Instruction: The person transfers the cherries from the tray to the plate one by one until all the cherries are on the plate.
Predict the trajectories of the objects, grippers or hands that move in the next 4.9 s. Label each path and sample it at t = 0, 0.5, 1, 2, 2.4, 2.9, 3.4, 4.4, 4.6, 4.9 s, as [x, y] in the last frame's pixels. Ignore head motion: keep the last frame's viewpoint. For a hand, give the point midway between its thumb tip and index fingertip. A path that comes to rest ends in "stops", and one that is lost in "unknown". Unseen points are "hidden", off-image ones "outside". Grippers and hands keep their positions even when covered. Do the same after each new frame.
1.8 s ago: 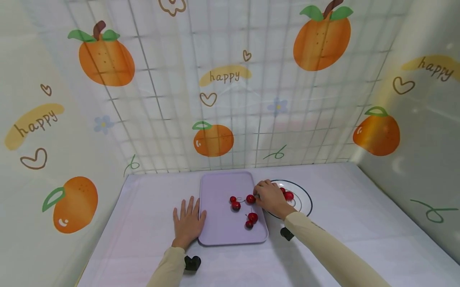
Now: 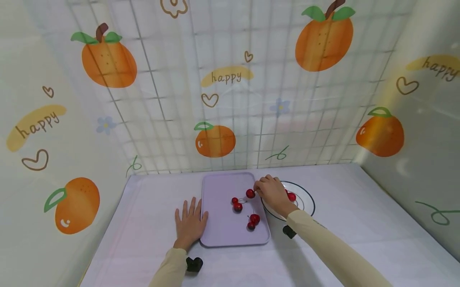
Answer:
red cherry: [250, 194] [257, 187] [266, 186] [272, 192] hidden hidden hidden hidden [271, 192] [271, 192]
right hand: [269, 190] [277, 184] [284, 183] [286, 187] [280, 189] [279, 191] [274, 191] [258, 197] stops

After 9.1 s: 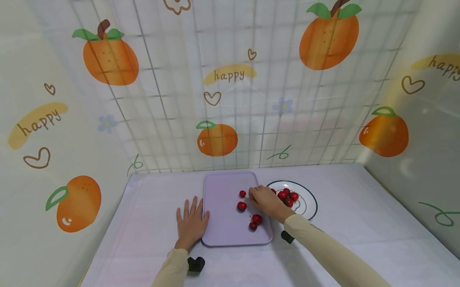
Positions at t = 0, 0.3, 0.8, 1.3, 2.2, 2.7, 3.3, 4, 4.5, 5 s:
pair of red cherries: [242, 201] [242, 201] [243, 202] [243, 201] [243, 201] [247, 199] [252, 195] [258, 188] [267, 188] [274, 190]
right hand: [265, 199] [265, 198] [265, 198] [262, 198] [265, 197] [267, 192] [271, 188] [281, 183] [290, 184] [298, 183]

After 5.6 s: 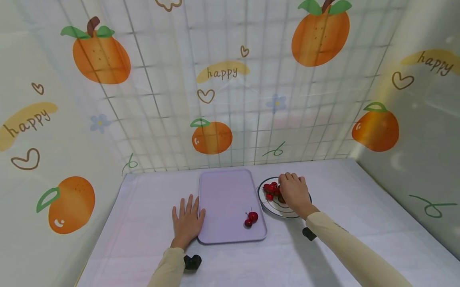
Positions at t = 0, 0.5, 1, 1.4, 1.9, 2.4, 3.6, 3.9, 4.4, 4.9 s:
large red cherry: [253, 216] [253, 216] [253, 216] [253, 216] [253, 216] [253, 216] [253, 215] [253, 215] [256, 206] [266, 201]
right hand: [293, 183] [293, 182] [288, 181] [281, 185] [277, 191] [268, 202] [265, 213] [265, 213] [268, 205] [277, 199]

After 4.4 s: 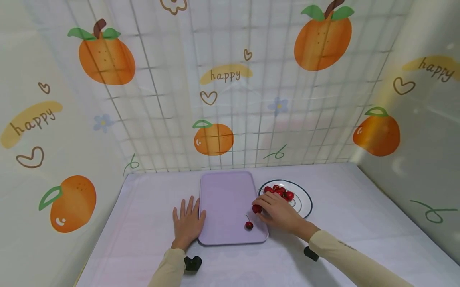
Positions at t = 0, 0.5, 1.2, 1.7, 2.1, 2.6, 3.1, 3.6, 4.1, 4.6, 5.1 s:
large red cherry: [257, 208] [267, 203] [271, 202] [272, 205] [275, 204] [275, 204] [275, 204] [275, 204] [275, 204] [275, 204] hidden
small dark red cherry: [249, 226] [249, 226] [249, 226] [249, 226] [249, 226] [249, 226] [249, 226] [249, 226] [250, 226] [253, 222] [260, 209]
right hand: [269, 207] [278, 201] [281, 200] [281, 203] [280, 200] [274, 204] [266, 213] [262, 221] [264, 224] [266, 220] [274, 208]

